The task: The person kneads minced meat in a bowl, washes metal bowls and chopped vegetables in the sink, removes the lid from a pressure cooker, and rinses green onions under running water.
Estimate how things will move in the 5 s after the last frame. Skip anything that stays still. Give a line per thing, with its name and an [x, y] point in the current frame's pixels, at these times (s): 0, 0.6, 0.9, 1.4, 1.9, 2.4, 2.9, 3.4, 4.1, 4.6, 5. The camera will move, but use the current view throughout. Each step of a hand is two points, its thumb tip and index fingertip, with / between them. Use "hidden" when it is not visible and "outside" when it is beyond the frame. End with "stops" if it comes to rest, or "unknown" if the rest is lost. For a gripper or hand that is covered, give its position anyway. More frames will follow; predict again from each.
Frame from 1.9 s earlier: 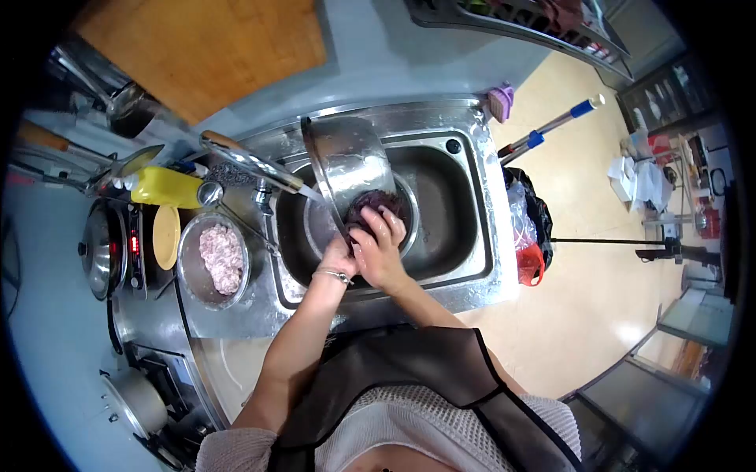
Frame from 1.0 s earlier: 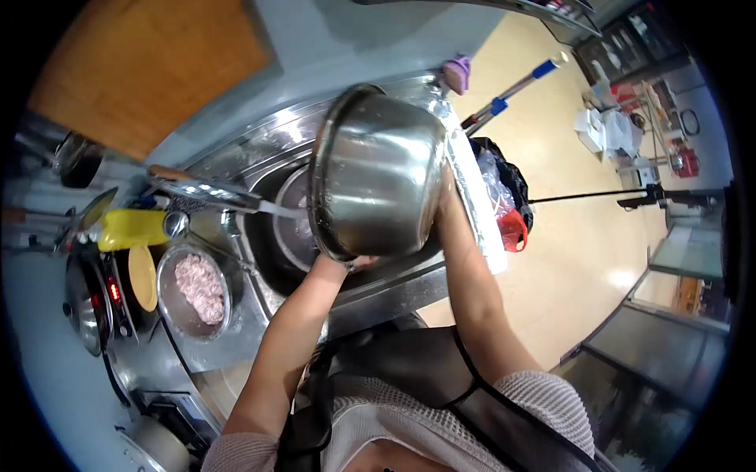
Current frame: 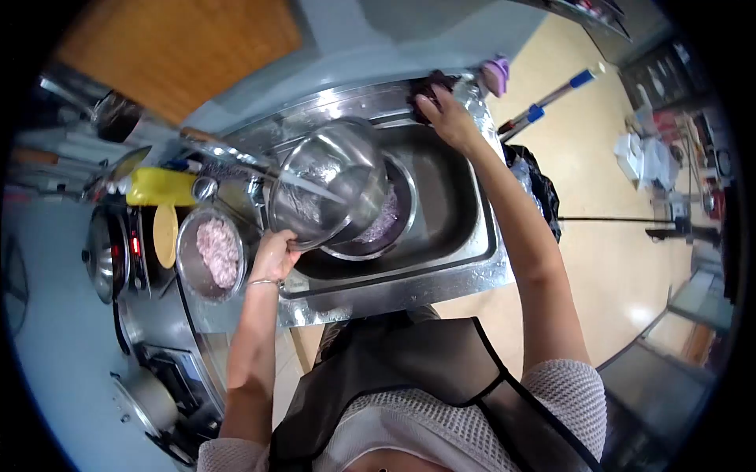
large empty steel bowl: [330, 184] [344, 190] [385, 190] [400, 239] [315, 259] [235, 353] [213, 356] [219, 363] [210, 354] [182, 287] [173, 296]
steel bowl of purplish chopped food: [376, 215] [376, 215] [376, 215] [376, 215] [365, 194] [357, 206] stops
left hand: [292, 231]/[295, 226] [329, 234]/[306, 222] [353, 264]/[308, 215] [358, 279]/[376, 262] [307, 329]/[299, 317] [258, 403]/[259, 396] [240, 395]/[241, 384] [246, 402]/[246, 392] [232, 393]/[236, 382] [191, 331]/[195, 320] [213, 350]/[218, 340]
right hand: [419, 98]/[428, 91] [370, 194]/[359, 169] [402, 228]/[370, 211] [417, 302]/[395, 297] [415, 206]/[409, 195] [328, 197]/[349, 177] [376, 227]/[375, 227] [361, 201]/[349, 186] [360, 235]/[360, 230] [367, 198]/[362, 196] [333, 219]/[335, 217]

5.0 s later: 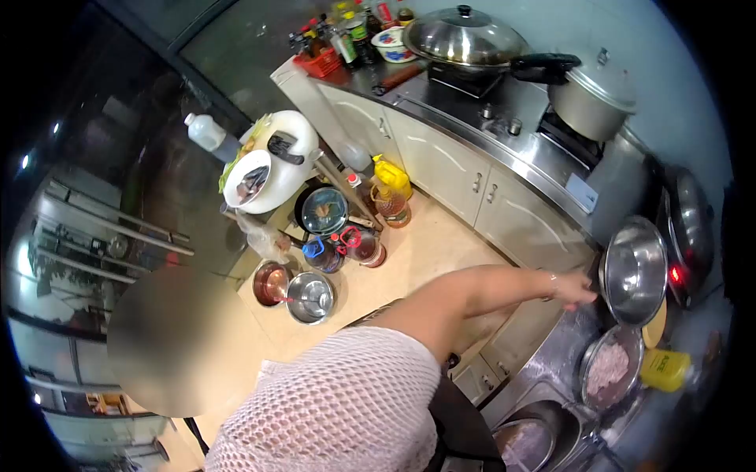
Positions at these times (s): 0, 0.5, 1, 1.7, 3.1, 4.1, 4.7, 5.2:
pressure cooker lid with black handle: [600, 80] [600, 80] [600, 80] [600, 80] [595, 62] [593, 60] [591, 37] [668, 94]
aluminium pressure cooker pot: [587, 111] [587, 111] [587, 111] [587, 111] [589, 84] [578, 73] [575, 53] [584, 45]
left hand: [591, 298]/[586, 293] [359, 264]/[356, 270] [461, 233]/[470, 233] [507, 71]/[500, 41] [525, 83]/[530, 73] [553, 80]/[560, 89] [546, 72]/[546, 80] [546, 77]/[548, 85]
right hand: [531, 423]/[530, 419] [529, 450]/[529, 446] outside [581, 447]/[576, 458] [539, 64]/[551, 76] [553, 74]/[559, 85] [606, 52]/[609, 57] [676, 113]/[675, 117]

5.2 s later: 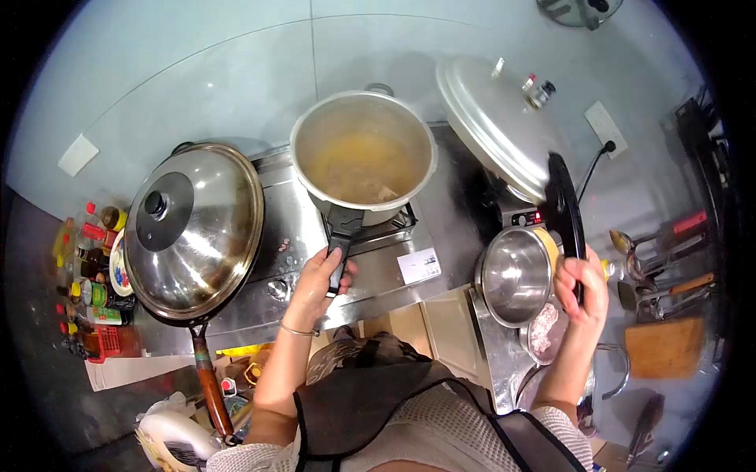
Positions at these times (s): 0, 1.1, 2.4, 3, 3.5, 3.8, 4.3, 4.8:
pressure cooker lid with black handle: [502, 124] [571, 440] outside outside outside [305, 467] stops
left hand: [338, 250]/[345, 255] [507, 383]/[496, 389] outside outside outside outside outside [292, 460]/[291, 458]
right hand: [573, 262]/[566, 252] outside outside outside outside [318, 467]/[312, 463] [305, 451]/[302, 450] [237, 427]/[228, 420]

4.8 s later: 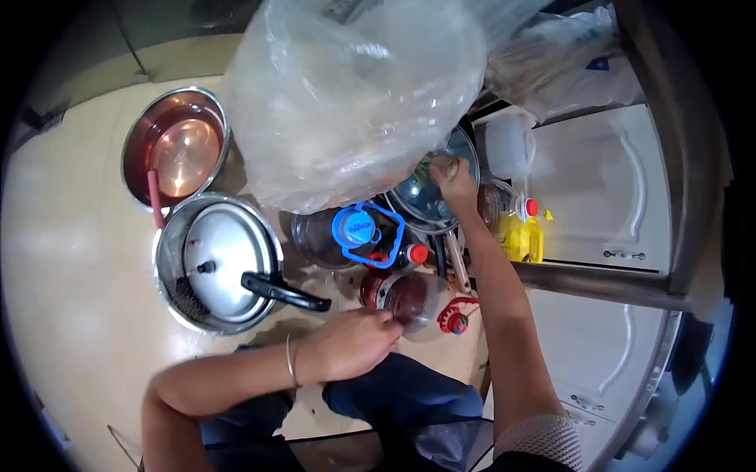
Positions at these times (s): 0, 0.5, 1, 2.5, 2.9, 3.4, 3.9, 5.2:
glass pan lid with knob: [435, 179] [507, 153] [511, 171] [466, 185] [466, 185] hidden hidden hidden
bunch of green onions: hidden [446, 184] [423, 164] [444, 243] outside hidden hidden hidden
left hand: [392, 345]/[390, 339] [412, 186]/[416, 176] [417, 157]/[429, 151] [466, 252]/[466, 228] unknown
right hand: [437, 167]/[460, 159] [534, 156]/[528, 161] [548, 181]/[542, 185] [450, 238]/[438, 216] outside unknown

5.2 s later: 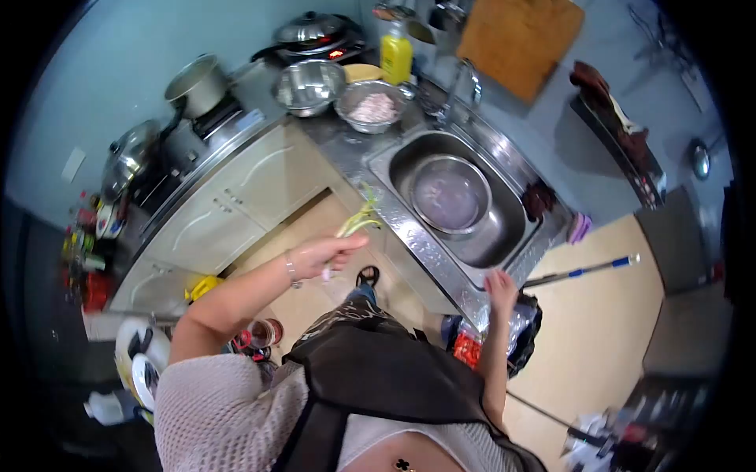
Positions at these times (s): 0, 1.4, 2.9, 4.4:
bunch of green onions: [351, 229] [382, 134] [371, 148] [366, 148]
left hand: [361, 230]/[354, 244] [382, 138]/[378, 148] [374, 149]/[372, 160] [370, 149]/[368, 161]
right hand: [494, 273]/[493, 273] [474, 225]/[475, 226] [479, 213]/[480, 212] [482, 208]/[484, 210]

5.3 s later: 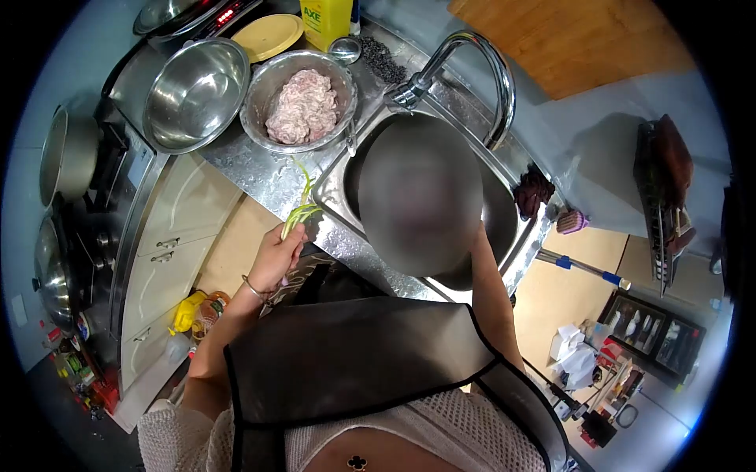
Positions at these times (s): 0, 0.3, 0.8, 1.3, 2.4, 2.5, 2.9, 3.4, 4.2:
bunch of green onions: [297, 216] [296, 219] [301, 210] [424, 180] [468, 202] [463, 193] [443, 197] [431, 194] [394, 157]
left hand: [302, 225]/[305, 241] [300, 229]/[302, 244] [306, 225]/[307, 240] [429, 213]/[426, 195] [466, 225]/[465, 219] [460, 218]/[459, 212] [438, 217]/[431, 209] [428, 191]/[431, 204] [406, 177]/[410, 177]
right hand: [457, 220]/[458, 212] [415, 196]/[423, 185] [393, 189]/[392, 188] [446, 208]/[449, 203] [486, 231]/[481, 228] [503, 237]/[498, 235] [595, 342]/[580, 352] [527, 322]/[519, 321] [446, 220]/[447, 217]

